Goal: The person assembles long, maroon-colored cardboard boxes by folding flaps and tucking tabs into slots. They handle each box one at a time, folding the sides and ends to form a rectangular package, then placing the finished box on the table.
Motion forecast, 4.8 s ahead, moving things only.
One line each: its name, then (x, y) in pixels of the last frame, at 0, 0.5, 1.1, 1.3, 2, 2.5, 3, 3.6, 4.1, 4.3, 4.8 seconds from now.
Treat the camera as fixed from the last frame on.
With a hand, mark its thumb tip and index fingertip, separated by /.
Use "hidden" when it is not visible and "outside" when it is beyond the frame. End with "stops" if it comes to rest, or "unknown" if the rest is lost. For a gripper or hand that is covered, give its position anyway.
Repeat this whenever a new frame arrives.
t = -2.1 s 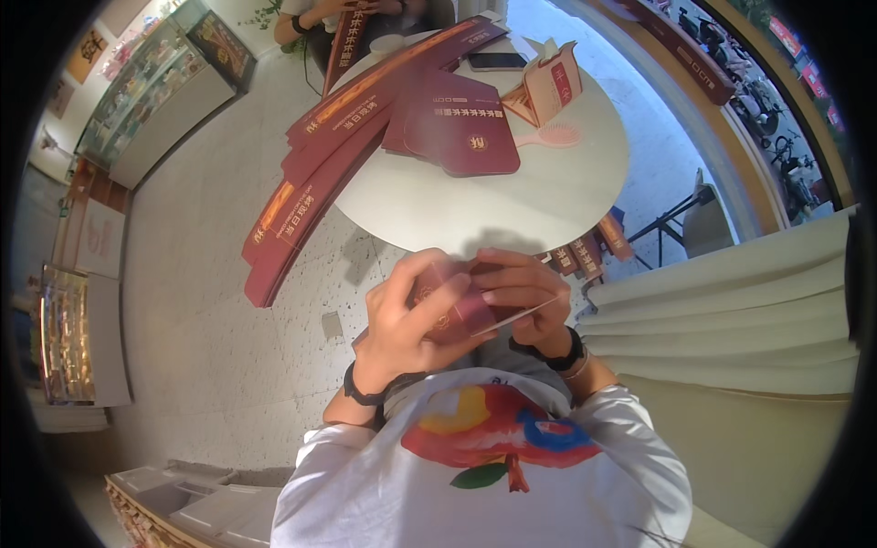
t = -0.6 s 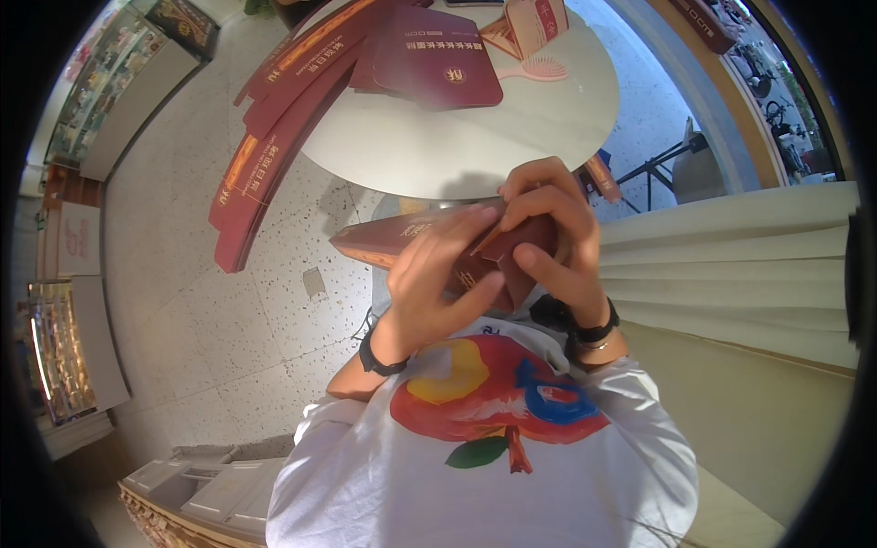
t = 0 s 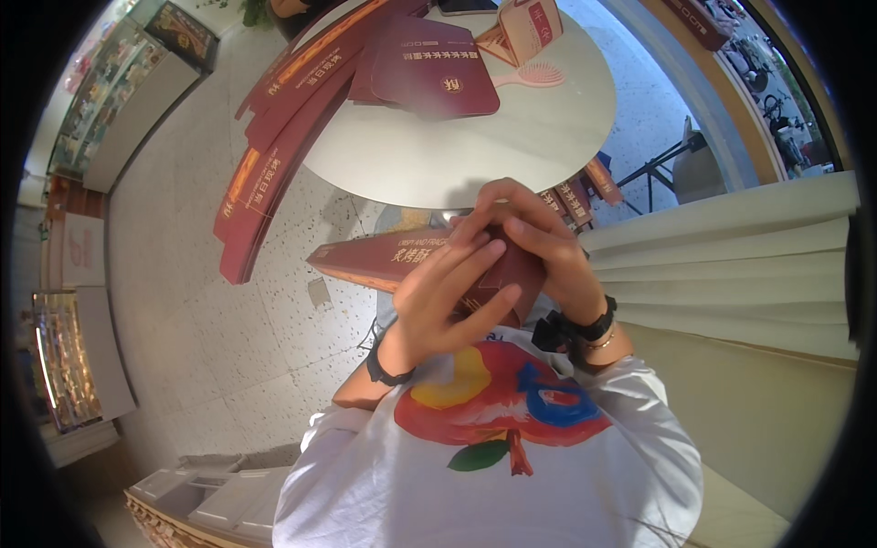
long maroon cardboard box: (408, 256) (396, 284) (474, 238) (512, 209) (487, 163) (466, 169) (444, 146) (523, 124) stops
maroon cardboard handle sleeve: (438, 71) (438, 71) (438, 71) (438, 71) (438, 71) (428, 65) (524, 38) (524, 159) (508, 190) (503, 175) (497, 175)
left hand: (501, 289)/(503, 269) (502, 284)/(479, 242) (473, 281)/(450, 208) (389, 278)/(350, 224) (398, 229)/(362, 185) (392, 234)/(359, 183) (407, 183)/(359, 120) (442, 221)/(412, 176) (522, 314)/(460, 183) (516, 303)/(458, 166) (485, 253)/(473, 179)
right hand: (513, 215)/(477, 215) (486, 232)/(469, 215) (591, 198)/(577, 165) (713, 139)/(687, 116) (627, 97)/(618, 87) (462, 111)/(448, 81) outside (552, 198)/(567, 165) (525, 277)/(500, 214) (504, 267)/(489, 187) (482, 246)/(493, 176)

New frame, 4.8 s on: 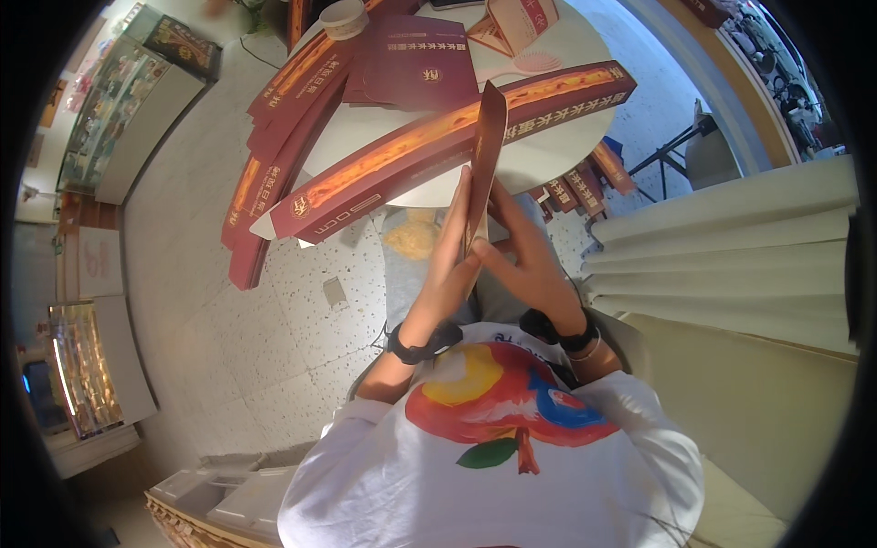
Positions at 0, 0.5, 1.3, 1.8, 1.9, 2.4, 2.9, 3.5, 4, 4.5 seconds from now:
maroon cardboard handle sleeve: (485, 171) (454, 175) (453, 189) (485, 185) (504, 200) (507, 219) (527, 292) (544, 258) (551, 235) (529, 237)
left hand: (484, 250)/(467, 175) (410, 240)/(401, 186) (446, 266)/(313, 211) (453, 239)/(484, 222) (450, 239)/(486, 231) (453, 258)/(443, 217) (452, 312)/(449, 286) (465, 241)/(465, 231) (504, 259)/(502, 214) (503, 271)/(496, 218)
right hand: (477, 244)/(486, 171) (519, 208)/(556, 146) (534, 241)/(580, 184) (549, 234)/(578, 154) (529, 289)/(579, 167) (512, 300)/(573, 215) (560, 345)/(559, 258) (562, 259)/(568, 227) (554, 261)/(571, 220) (541, 262)/(544, 237)

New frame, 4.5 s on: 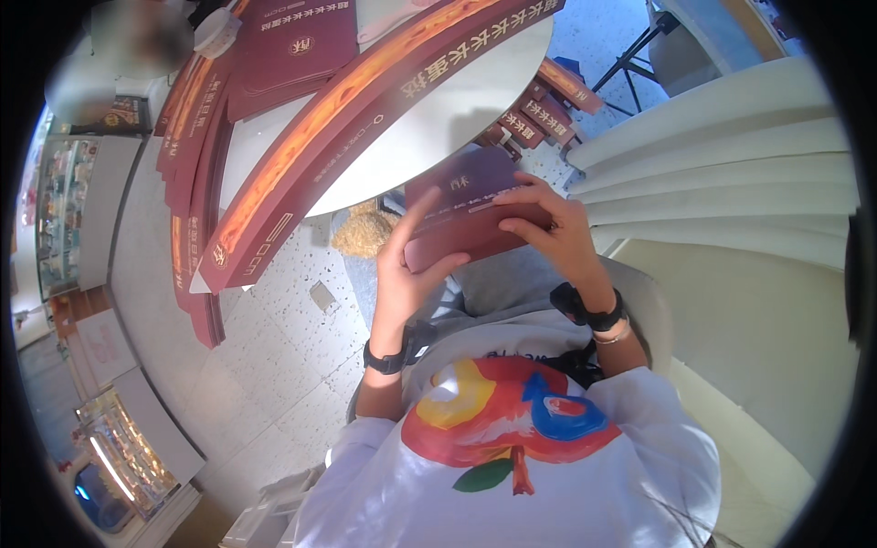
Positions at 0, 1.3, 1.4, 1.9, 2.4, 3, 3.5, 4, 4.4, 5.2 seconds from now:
maroon cardboard handle sleeve: (473, 212) (479, 240) (480, 239) (504, 208) (511, 216) (483, 228) (473, 199) (418, 214) (395, 210) (443, 193)
left hand: (461, 253)/(433, 193) (451, 287)/(453, 251) (448, 284)/(452, 251) (460, 247)/(459, 223) (494, 252)/(492, 233) (473, 258)/(458, 203) (474, 278)/(465, 231) (420, 291)/(437, 243) (393, 291)/(425, 238) (264, 327)/(245, 254)
right hand: (505, 230)/(500, 199) (493, 270)/(487, 247) (496, 265)/(491, 245) (516, 216)/(524, 166) (516, 256)/(522, 188) (503, 269)/(493, 174) (489, 279)/(478, 203) (459, 293)/(457, 193) (436, 280)/(421, 201) (523, 179)/(539, 137)

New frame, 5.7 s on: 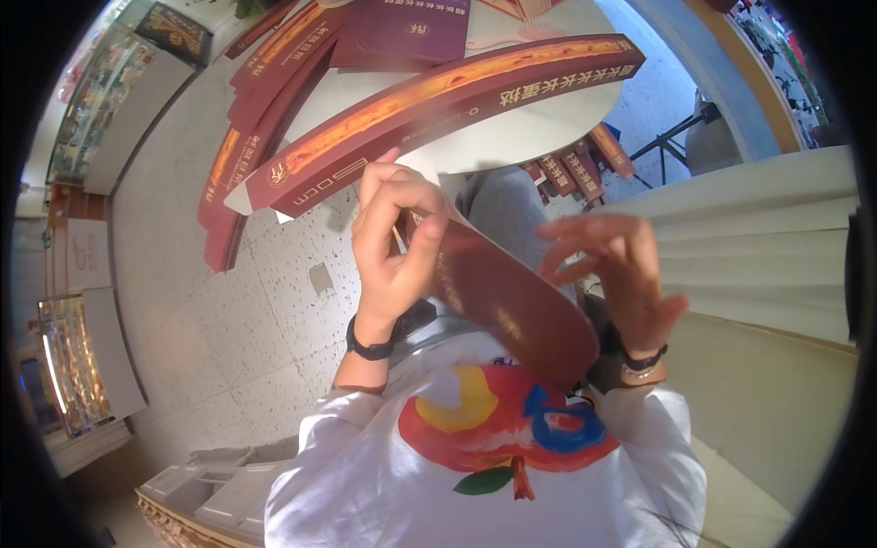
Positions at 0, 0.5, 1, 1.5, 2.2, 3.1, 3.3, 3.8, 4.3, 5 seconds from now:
maroon cardboard handle sleeve: (493, 295) (394, 294) (442, 198) (447, 170) (456, 160) (476, 164) (475, 168) (480, 216) (511, 172) (493, 152)
left hand: (452, 217)/(435, 208) (417, 174)/(432, 186) (354, 281)/(301, 214) (512, 250)/(477, 137) (476, 259)/(461, 170) (464, 245)/(463, 215) (465, 242)/(466, 216) (484, 232)/(488, 212) (551, 292)/(449, 135) (521, 244)/(497, 157)
right hand: (660, 307)/(587, 214) (433, 244)/(420, 150) (517, 208)/(534, 116) (502, 220)/(535, 102) (524, 230)/(526, 208) (536, 228)/(531, 204) (532, 227)/(533, 201) (488, 250)/(486, 176) (558, 183)/(535, 159) (599, 211)/(597, 106)

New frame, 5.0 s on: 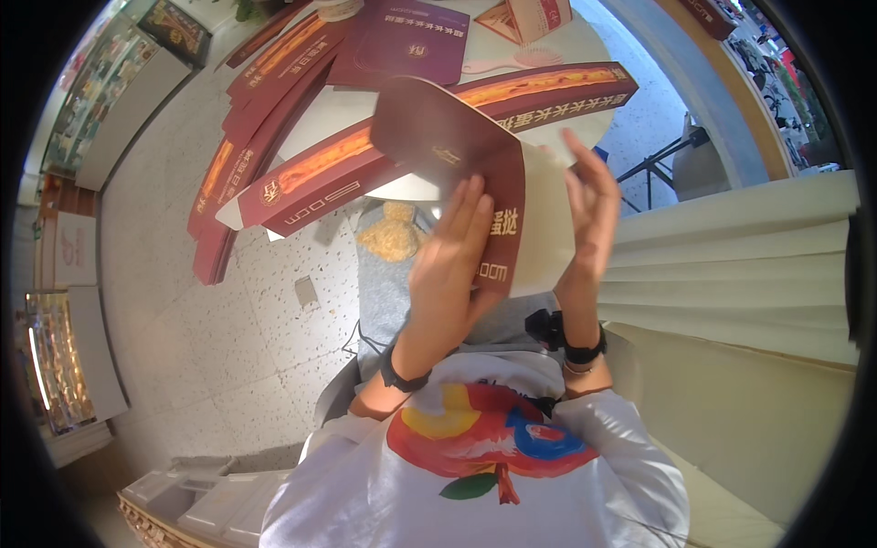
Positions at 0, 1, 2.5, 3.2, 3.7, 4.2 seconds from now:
maroon cardboard handle sleeve: (486, 185) (450, 163) (471, 188) (465, 227) (434, 234) (437, 271)
left hand: (509, 274)/(490, 191) (499, 266)/(503, 182) (453, 259)/(438, 200) (439, 257)/(442, 204) (431, 301)/(423, 272) (426, 334)/(409, 312)
right hand: (587, 251)/(591, 141) (546, 239)/(552, 169) (498, 266)/(487, 218) (505, 267)/(481, 234) (460, 289)/(481, 257) (505, 305)/(542, 275)

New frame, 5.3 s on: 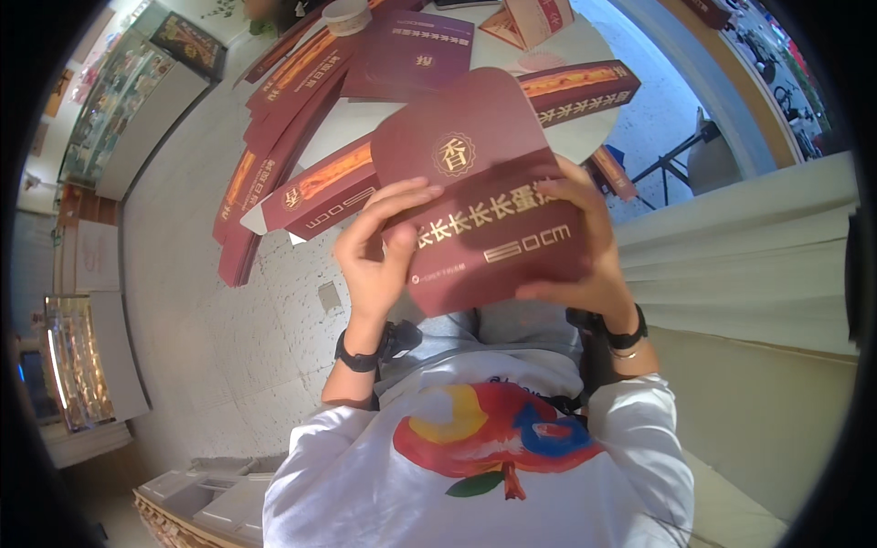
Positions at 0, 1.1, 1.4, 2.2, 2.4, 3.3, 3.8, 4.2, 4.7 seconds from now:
maroon cardboard handle sleeve: (480, 195) (500, 224) (504, 217) (483, 239) (487, 236) (485, 240) (487, 224) (454, 253) (470, 249)
left hand: (433, 233)/(423, 192) (490, 263)/(479, 209) (499, 271)/(479, 184) (483, 241)/(462, 181) (484, 235)/(461, 183) (500, 286)/(469, 210) (495, 281)/(427, 191) (418, 307)/(382, 217) (467, 314)/(416, 215)
right hand: (511, 299)/(539, 180) (476, 281)/(510, 173) (474, 293)/(515, 164) (468, 331)/(479, 183) (469, 338)/(478, 190) (476, 329)/(472, 233) (486, 297)/(535, 235) (530, 218)/(560, 121) (519, 254)/(521, 234)

